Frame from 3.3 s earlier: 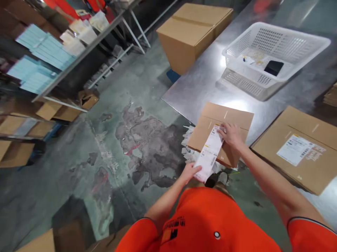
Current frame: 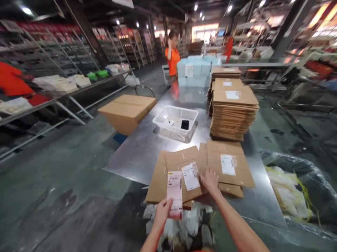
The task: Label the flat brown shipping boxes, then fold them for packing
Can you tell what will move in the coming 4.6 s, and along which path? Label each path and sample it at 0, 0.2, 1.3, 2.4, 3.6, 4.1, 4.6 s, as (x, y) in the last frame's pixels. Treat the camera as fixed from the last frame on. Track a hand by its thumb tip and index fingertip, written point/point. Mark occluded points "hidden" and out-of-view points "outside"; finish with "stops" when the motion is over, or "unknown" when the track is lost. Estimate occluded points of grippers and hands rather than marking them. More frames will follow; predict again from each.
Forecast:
strip of shipping labels: (175, 194) (172, 185) (165, 200) (170, 192) (156, 234) (149, 186) (180, 196)
flat brown shipping box: (186, 174) (189, 170) (215, 161) (215, 161) hidden hidden hidden
flat brown shipping box: (157, 179) (157, 179) (157, 179) (200, 165) (214, 160) (214, 160) hidden
left hand: (174, 196)/(173, 201) (175, 192)/(174, 195) (163, 206)/(160, 213) (165, 201)/(168, 205) (150, 244)/(151, 251) (146, 197)/(148, 195) (180, 207)/(181, 209)
right hand: (201, 171)/(203, 166) (207, 168)/(206, 169) (169, 175)/(171, 176) (218, 170)/(221, 162) (165, 176)/(167, 168) (179, 179)/(184, 175) unknown

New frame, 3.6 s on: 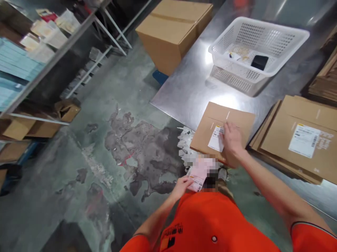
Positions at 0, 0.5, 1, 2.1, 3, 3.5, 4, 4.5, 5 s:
strip of shipping labels: (200, 174) (198, 137) (239, 161) (193, 167) (230, 161) (219, 157) (200, 170) (195, 140) (216, 152)
flat brown shipping box: (223, 133) (222, 128) hidden (298, 135) hidden hidden hidden hidden hidden
flat brown shipping box: hidden hidden (217, 130) (217, 130) (309, 138) (297, 133) (297, 133) (297, 133) hidden
flat brown shipping box: hidden hidden hidden hidden (217, 128) (217, 128) (217, 128) (215, 125) (236, 127)
left hand: (196, 178)/(195, 181) (195, 145)/(196, 143) (241, 174)/(235, 172) (194, 170)/(194, 172) (230, 166)/(228, 168) (220, 155)/(215, 153) (200, 173)/(199, 175) (194, 146)/(194, 143) (222, 161)/(218, 161)
right hand: (217, 133)/(220, 125) (234, 142)/(239, 138) unknown

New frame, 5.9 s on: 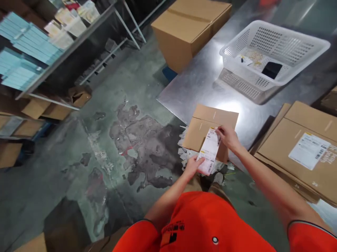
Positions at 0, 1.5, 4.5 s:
strip of shipping labels: (209, 152) (228, 173) (267, 119)
flat brown shipping box: (211, 131) outside hidden
flat brown shipping box: hidden (217, 137) (295, 175)
left hand: (206, 158)/(203, 161) (227, 182)/(221, 184) (276, 134)/(277, 141)
right hand: (214, 132)/(214, 134) (283, 165)/(294, 148) outside/(334, 172)

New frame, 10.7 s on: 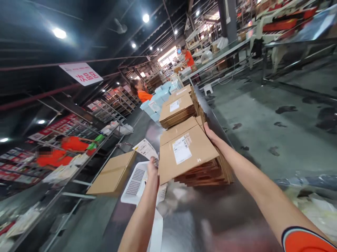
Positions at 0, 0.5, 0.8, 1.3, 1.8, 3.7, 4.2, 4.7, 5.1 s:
strip of shipping labels: (147, 150) (148, 151) (108, 237) hidden hidden hidden hidden hidden hidden
left hand: (154, 157)/(157, 155) (147, 156)/(149, 163) (98, 251)/outside unknown

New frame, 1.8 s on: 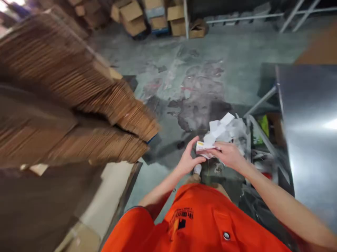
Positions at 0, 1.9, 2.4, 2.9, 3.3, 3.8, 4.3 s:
strip of shipping labels: (206, 149) hidden hidden (168, 198) (175, 207) (204, 164) (241, 142)
yellow-strapped bundle of flat boxes: hidden (48, 153) (39, 191) (73, 206) (186, 162) (266, 147) outside
left hand: (206, 157)/(201, 142) (58, 153)/(60, 153) (28, 173)/(25, 177) (80, 174)/(82, 179) (233, 148)/(220, 149) unknown

